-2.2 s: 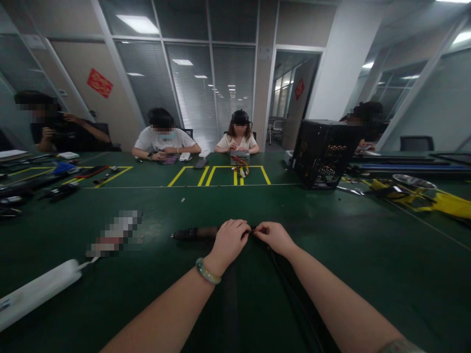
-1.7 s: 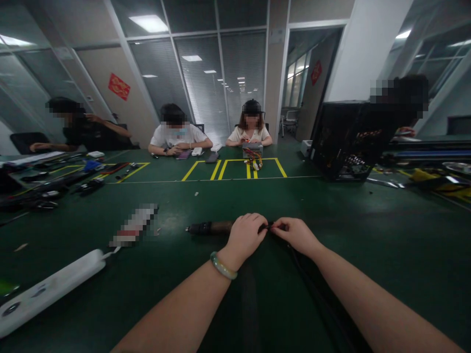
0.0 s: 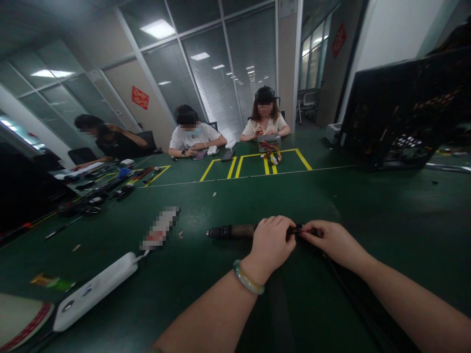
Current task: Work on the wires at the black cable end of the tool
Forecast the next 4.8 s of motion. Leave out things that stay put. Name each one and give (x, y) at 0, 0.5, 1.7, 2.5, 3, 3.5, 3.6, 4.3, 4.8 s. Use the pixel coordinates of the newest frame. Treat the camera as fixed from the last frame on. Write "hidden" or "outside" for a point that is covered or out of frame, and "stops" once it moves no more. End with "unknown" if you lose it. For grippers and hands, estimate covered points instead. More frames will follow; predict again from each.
black cable with wire ends: (333, 267) (334, 267) (339, 276) (340, 275) (344, 279) (338, 272) (338, 270) stops

